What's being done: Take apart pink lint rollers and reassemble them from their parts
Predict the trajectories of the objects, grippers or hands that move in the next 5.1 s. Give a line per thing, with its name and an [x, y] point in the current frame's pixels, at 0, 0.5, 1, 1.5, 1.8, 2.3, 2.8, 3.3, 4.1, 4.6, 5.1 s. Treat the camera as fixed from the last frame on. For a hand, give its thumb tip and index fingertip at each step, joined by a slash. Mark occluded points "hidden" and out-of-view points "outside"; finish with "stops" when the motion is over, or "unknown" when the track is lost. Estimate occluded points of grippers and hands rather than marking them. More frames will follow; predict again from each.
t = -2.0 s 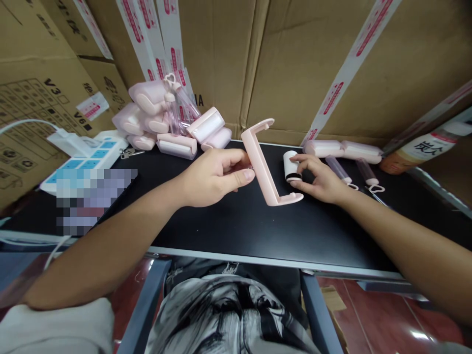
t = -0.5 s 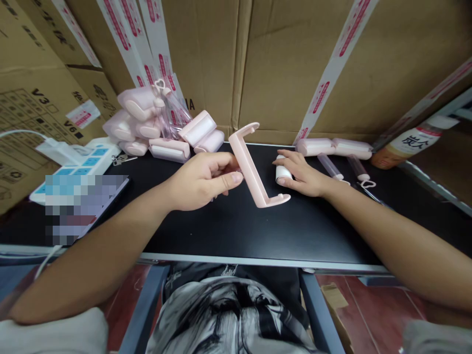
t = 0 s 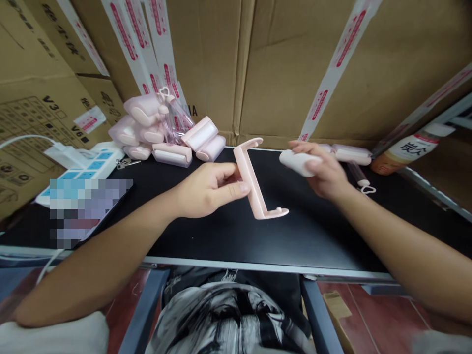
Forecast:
pink lint roller frame with clear handle: [250, 182] [253, 191] [255, 201] [256, 199] [259, 193] [263, 188] [262, 184] [264, 191] [258, 217] [257, 226] [278, 185]
white adhesive roll: [299, 162] [294, 188] [280, 199] [276, 204] [273, 204] [271, 206] [280, 194] [284, 197] [275, 205] [270, 216] [278, 167]
left hand: [255, 189]/[247, 192] [256, 203]/[242, 196] [258, 209]/[244, 207] [256, 209]/[246, 200] [254, 201]/[254, 177] [286, 205]/[260, 188] [285, 203]/[259, 185] [284, 213]/[265, 191] [275, 214]/[274, 173] [273, 215]/[264, 194] [255, 181]/[241, 158]
right hand: [307, 166]/[291, 157] [307, 155]/[278, 177] [277, 169]/[262, 192] [278, 169]/[274, 180] [278, 187]/[269, 183] [269, 190]/[265, 185] [271, 197]/[257, 186] [276, 202]/[267, 189] [276, 180]/[263, 200] [270, 190]/[262, 216] [300, 159]/[290, 161]

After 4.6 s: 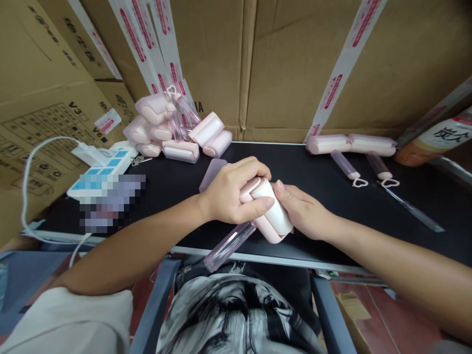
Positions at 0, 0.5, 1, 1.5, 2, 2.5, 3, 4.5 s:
pink lint roller frame with clear handle: [260, 218] [281, 177] [292, 176] [284, 190] [284, 182] [270, 177] [268, 181] [213, 166]
white adhesive roll: [273, 208] [281, 159] [283, 163] [271, 185] [271, 177] [259, 173] [256, 178] [203, 180]
translucent roller cover: [212, 174] [214, 178] [216, 182] [205, 191] [206, 186] [224, 173] [238, 174] [199, 184]
left hand: [275, 207]/[267, 186] [255, 173]/[244, 151] [226, 183]/[215, 162] [225, 167]/[229, 159] [233, 172]/[239, 163] [230, 174]/[230, 152] [246, 177]/[241, 152] [223, 159]/[220, 160]
right hand: [272, 181]/[266, 209] [305, 150]/[295, 153] [297, 152]/[296, 157] [280, 194]/[272, 164] [281, 188]/[280, 169] [280, 185]/[276, 165] [278, 191]/[274, 174] [229, 134]/[235, 142]

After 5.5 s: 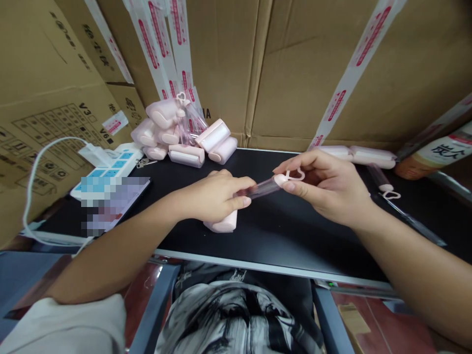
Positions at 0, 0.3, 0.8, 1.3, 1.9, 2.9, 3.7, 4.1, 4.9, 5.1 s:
pink lint roller frame with clear handle: [235, 206] [231, 206] [229, 210] [231, 217] [224, 221] [216, 223] [231, 209] [280, 176] [304, 157] [307, 152]
white adhesive roll: [221, 218] [217, 216] [214, 216] [216, 225] [209, 227] [202, 228] [217, 210] [272, 168] [304, 151] [307, 146]
translucent roller cover: [215, 222] [211, 218] [208, 218] [212, 228] [206, 229] [198, 229] [212, 209] [269, 166] [303, 149] [305, 144]
pink heart-loop end cap: [288, 178] [289, 183] [282, 192] [284, 192] [277, 197] [275, 206] [309, 203] [327, 201] hidden hidden
left hand: [249, 202]/[253, 200] [249, 200]/[251, 198] [246, 203]/[251, 201] [250, 211]/[247, 208] [252, 218]/[243, 213] [251, 223]/[237, 215] [269, 206]/[259, 188] [272, 158]/[273, 160] [300, 144]/[288, 148] [300, 146]/[289, 141]
right hand: [281, 185]/[287, 176] [281, 191]/[292, 186] [282, 198]/[279, 197] [274, 203]/[267, 191] [275, 203]/[269, 197] [276, 212]/[267, 208] [273, 204]/[268, 198] [307, 197]/[308, 191] [308, 176]/[309, 167] [311, 170]/[311, 162]

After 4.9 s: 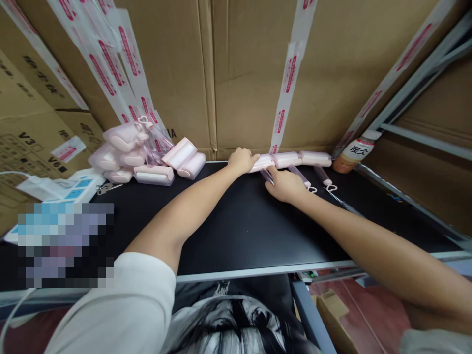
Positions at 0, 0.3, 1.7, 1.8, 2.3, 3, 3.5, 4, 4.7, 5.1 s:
pink lint roller frame with clear handle: [263, 166] [264, 162] [311, 156] [308, 157] [290, 159] [295, 167] [296, 171] [296, 175] stops
white adhesive roll: [262, 161] [263, 157] [309, 151] [306, 150] [288, 152] [292, 161] [292, 165] stops
translucent roller cover: [261, 159] [263, 155] [308, 149] [304, 149] [287, 150] [291, 160] [291, 164] stops
left hand: [259, 155]/[251, 159] [260, 157]/[252, 153] [263, 187]/[268, 177] [255, 197]/[261, 187] [226, 215]/[233, 203] [204, 208]/[209, 196] [202, 208]/[206, 198] [192, 166]/[192, 150] [184, 161]/[180, 145] [187, 163]/[181, 143]
right hand: [269, 182]/[270, 173] [271, 177]/[271, 169] [299, 173]/[311, 165] [297, 175]/[309, 165] [283, 177]/[295, 167] [289, 177]/[304, 159] [292, 175]/[303, 158] [233, 205]/[223, 187] [251, 190]/[243, 187] [289, 191]/[287, 190]

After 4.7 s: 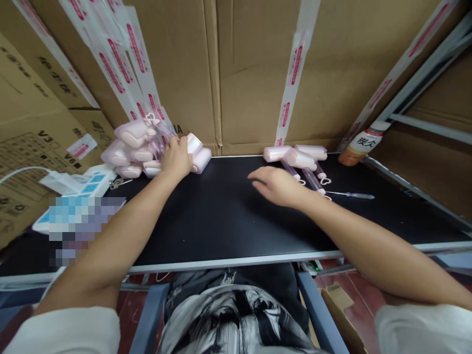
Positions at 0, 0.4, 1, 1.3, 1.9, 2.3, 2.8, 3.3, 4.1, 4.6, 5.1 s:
pink lint roller with clear handle: [192, 143] [193, 143] [236, 187] [235, 177] [212, 187] [199, 189] [199, 188] [201, 185] [216, 198] [218, 197] [217, 194]
translucent roller cover: [195, 147] [197, 146] [233, 196] [225, 180] [200, 190] [184, 191] [183, 190] [185, 188] [199, 200] [165, 208] [163, 205]
pink heart-loop end cap: hidden [156, 112] [251, 139] [271, 154] [252, 190] [240, 200] [243, 206] [245, 201] hidden hidden hidden
left hand: [191, 155]/[186, 140] [194, 157]/[188, 138] [230, 204]/[236, 169] [229, 176]/[219, 161] [214, 183]/[208, 170] [237, 208]/[230, 204] [235, 213]/[230, 210] [235, 210]/[234, 204] [217, 187]/[211, 176] [182, 197]/[176, 188] unknown
right hand: [257, 182]/[249, 179] [295, 183]/[293, 182] [239, 181]/[243, 181] [240, 180]/[249, 184] [244, 185]/[247, 189] [234, 196]/[240, 205] [233, 214]/[245, 217] [240, 209]/[246, 209] [244, 205]/[244, 207] [247, 198]/[246, 201] [245, 197]/[244, 200]

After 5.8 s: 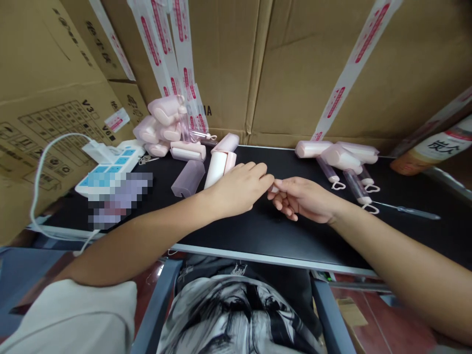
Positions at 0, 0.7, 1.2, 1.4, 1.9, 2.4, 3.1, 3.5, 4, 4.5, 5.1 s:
pink lint roller with clear handle: [226, 166] [217, 171] [214, 161] [214, 161] [227, 173] [233, 174] [230, 182] [247, 191] [254, 185] [265, 198] [253, 203]
left hand: [258, 189]/[263, 186] [271, 199]/[260, 191] [274, 194]/[258, 180] [259, 192]/[249, 185] [259, 217]/[254, 209] [262, 217]/[260, 209] [237, 171]/[226, 163] [245, 176]/[238, 166] [261, 187]/[259, 165] [268, 210]/[273, 182] [271, 207]/[265, 194]
right hand: [271, 181]/[270, 198] [268, 196]/[267, 208] [272, 187]/[272, 188] [276, 184]/[274, 185] [277, 185]/[273, 174] [279, 181]/[271, 176] [268, 191]/[262, 187] [260, 203]/[262, 187] [266, 200]/[272, 194] [275, 204]/[272, 182] [270, 206]/[272, 186]

